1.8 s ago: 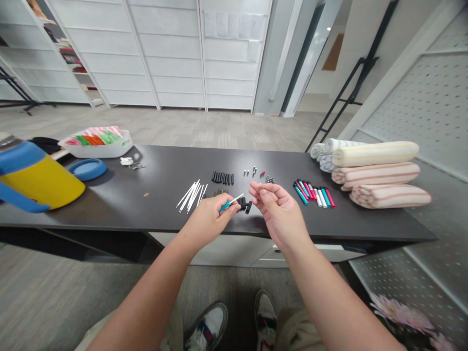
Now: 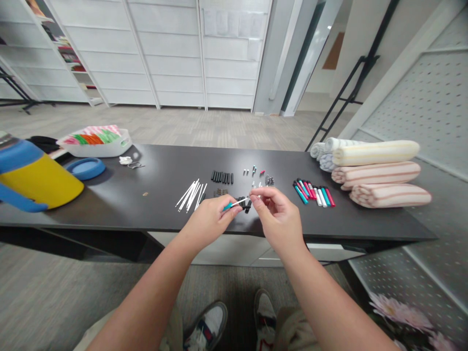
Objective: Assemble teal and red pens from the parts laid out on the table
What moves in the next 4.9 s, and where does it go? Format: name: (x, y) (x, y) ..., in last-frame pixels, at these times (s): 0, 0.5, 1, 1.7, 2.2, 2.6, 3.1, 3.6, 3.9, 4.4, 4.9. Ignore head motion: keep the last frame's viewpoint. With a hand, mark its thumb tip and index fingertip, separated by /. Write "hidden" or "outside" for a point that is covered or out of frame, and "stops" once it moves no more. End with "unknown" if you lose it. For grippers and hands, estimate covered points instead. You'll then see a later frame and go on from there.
teal pen barrel with refill: (229, 206) (229, 206) (229, 206) (218, 200) (220, 204) (224, 204) (228, 204) (233, 206) (233, 207) stops
thin black pen tube: hidden hidden hidden (235, 203) (240, 200) (252, 193) (254, 192) (245, 199) (244, 201) (244, 202) (251, 208)
left hand: (240, 209)/(236, 214) (240, 208)/(237, 214) (239, 209)/(236, 214) (231, 198)/(229, 205) (235, 202)/(230, 211) (232, 201)/(236, 209) (237, 204)/(239, 211) (236, 209)/(235, 220) (237, 210)/(234, 221) (236, 207)/(243, 205) (238, 211)/(244, 205)
right hand: (254, 198)/(251, 195) (256, 197)/(253, 194) (251, 202)/(250, 194) (268, 188)/(255, 185) (240, 205)/(239, 200) (261, 192)/(261, 190) (262, 192)/(262, 189) (247, 202)/(247, 198) (246, 202)/(247, 201) (248, 201)/(248, 201) (252, 212)/(251, 213)

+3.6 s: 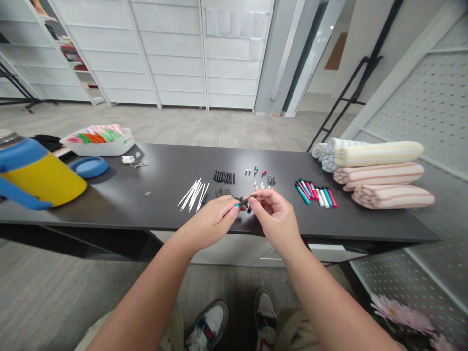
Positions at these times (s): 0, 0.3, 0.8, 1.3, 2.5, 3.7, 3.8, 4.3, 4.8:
thin black pen tube: (248, 199) (247, 201) (247, 201) (254, 208) (254, 211) (245, 210) (246, 210) (244, 205) (250, 210)
left hand: (239, 208)/(237, 220) (240, 210)/(237, 221) (239, 207)/(246, 205) (241, 211)/(247, 205) (240, 213)/(247, 208) (240, 215)/(243, 215) (239, 215)/(243, 214) (233, 209)/(238, 204) (237, 212)/(241, 209)
right hand: (250, 201)/(250, 198) (249, 202)/(250, 200) (251, 200)/(251, 201) (255, 212)/(253, 213) (252, 216)/(250, 211) (249, 215)/(248, 215) (249, 215)/(248, 215) (246, 216)/(248, 202) (250, 214)/(248, 215)

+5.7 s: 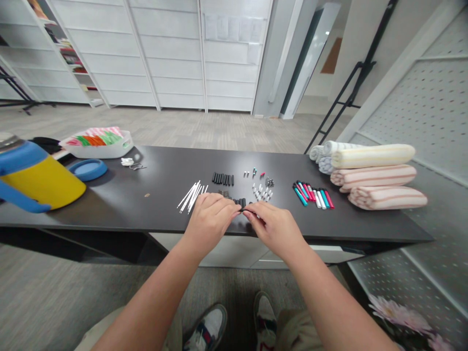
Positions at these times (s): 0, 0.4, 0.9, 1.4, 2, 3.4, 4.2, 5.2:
teal pen barrel with refill: hidden (232, 206) (232, 206) (231, 206) (233, 209) hidden (228, 214) (224, 214)
black rubber pen grip: (250, 204) (249, 208) (257, 203) (258, 197) (257, 199) (248, 202) (239, 210) (237, 210)
right hand: (247, 215)/(243, 214) (248, 215)/(254, 202) (251, 208)/(261, 201) (253, 203)/(264, 193) (251, 204)/(262, 197) (256, 201)/(256, 197) (248, 210)/(253, 207) (243, 216)/(248, 206)

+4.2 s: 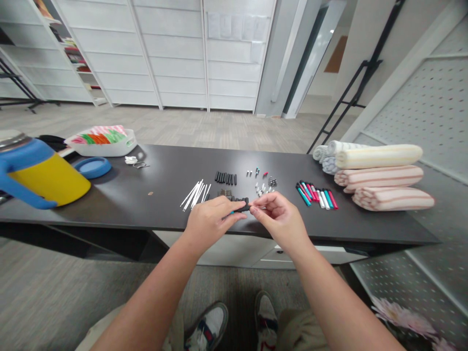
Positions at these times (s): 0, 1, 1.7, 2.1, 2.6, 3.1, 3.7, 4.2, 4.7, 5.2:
teal pen barrel with refill: (231, 213) (227, 213) (230, 212) (228, 212) (227, 212) (224, 210) (211, 199) (211, 187) (222, 190) (223, 191)
black rubber pen grip: (243, 209) (241, 209) (241, 209) (240, 209) (240, 208) (238, 205) (228, 189) (192, 177) (201, 179) (201, 180)
teal pen push button: (258, 172) (258, 172) (258, 172) (258, 172) (258, 172) (258, 172) (254, 173) (231, 197) (241, 198) (241, 199)
left hand: (244, 217)/(243, 206) (239, 214)/(238, 212) (242, 215)/(244, 208) (240, 214)/(240, 211) (240, 213)/(237, 213) (239, 210)/(235, 212) (223, 195)/(229, 195) (203, 181)/(204, 179) (214, 185)/(212, 183) (214, 186)/(212, 184)
right hand: (251, 209)/(257, 206) (247, 215)/(251, 205) (247, 212)/(252, 208) (248, 212)/(251, 207) (255, 207)/(256, 204) (266, 175)/(266, 173) (258, 173)/(258, 174) (232, 204)/(234, 203) (238, 204)/(240, 202) (242, 197)/(238, 205)

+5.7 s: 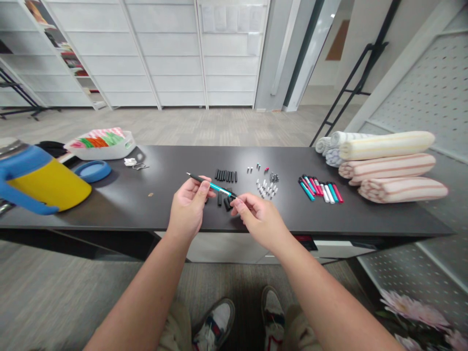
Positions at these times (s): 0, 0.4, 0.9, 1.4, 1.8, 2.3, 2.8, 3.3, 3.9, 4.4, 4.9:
teal pen barrel with refill: (219, 188) (219, 188) (218, 190) (214, 189) (207, 200) (209, 204) (206, 205) (218, 191) (218, 190) (218, 192) (218, 195)
black rubber pen grip: (197, 178) (197, 178) (198, 178) (195, 176) (202, 176) (207, 178) (206, 177) (237, 193) (238, 192) (239, 194) (238, 197)
teal pen push button: (237, 197) (236, 198) (235, 199) (232, 202) (211, 223) (210, 225) hidden hidden hidden hidden hidden
silver cone pen tip: hidden hidden hidden hidden hidden (278, 180) (278, 181) (270, 186) (250, 194) (248, 195) (245, 198)
left hand: (210, 183)/(209, 181) (209, 182)/(208, 181) (210, 182)/(209, 181) (206, 181)/(207, 182) (204, 180)/(212, 184) (208, 182)/(217, 186) (209, 183)/(216, 187) (226, 195)/(235, 187) (224, 195)/(235, 186) (231, 198)/(233, 192) (232, 200)/(229, 197)
right hand: (235, 203)/(233, 210) (235, 203)/(233, 208) (237, 201)/(233, 211) (236, 204)/(230, 214) (286, 182)/(281, 177) (282, 184)/(278, 177) (281, 184)/(279, 183) (272, 190)/(271, 188) (253, 200)/(253, 197) (249, 199)/(249, 197) (247, 201)/(247, 203)

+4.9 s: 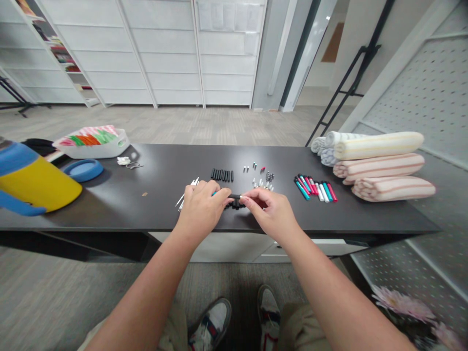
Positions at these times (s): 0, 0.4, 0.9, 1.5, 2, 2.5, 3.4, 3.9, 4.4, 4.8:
teal pen barrel with refill: (214, 194) (214, 195) (216, 195) (216, 195) (218, 196) (199, 191) (177, 194) (191, 189) (214, 196) (215, 183)
black rubber pen grip: (234, 197) (234, 197) (235, 198) (236, 198) (237, 198) (216, 203) (197, 208) (208, 206) (223, 212) (225, 205)
teal pen push button: hidden hidden hidden hidden hidden hidden (163, 180) (178, 174) (202, 175) (207, 166)
silver cone pen tip: (241, 197) (242, 198) (242, 198) (243, 198) (244, 199) (224, 209) (205, 214) (214, 212) (228, 219) (228, 213)
left hand: (228, 199)/(225, 197) (228, 199)/(227, 197) (228, 201)/(227, 199) (228, 201)/(227, 200) (227, 202)/(233, 194) (179, 171)/(193, 176) (160, 175)/(169, 190) (182, 174)/(187, 183) (211, 180)/(213, 182) (227, 188)/(227, 180)
right hand: (243, 200)/(243, 203) (243, 201)/(241, 206) (242, 201)/(242, 211) (243, 201)/(245, 211) (245, 200)/(245, 212) (233, 211)/(236, 216) (231, 213)/(238, 221) (228, 218)/(232, 221) (224, 223)/(230, 223) (230, 218)/(233, 221)

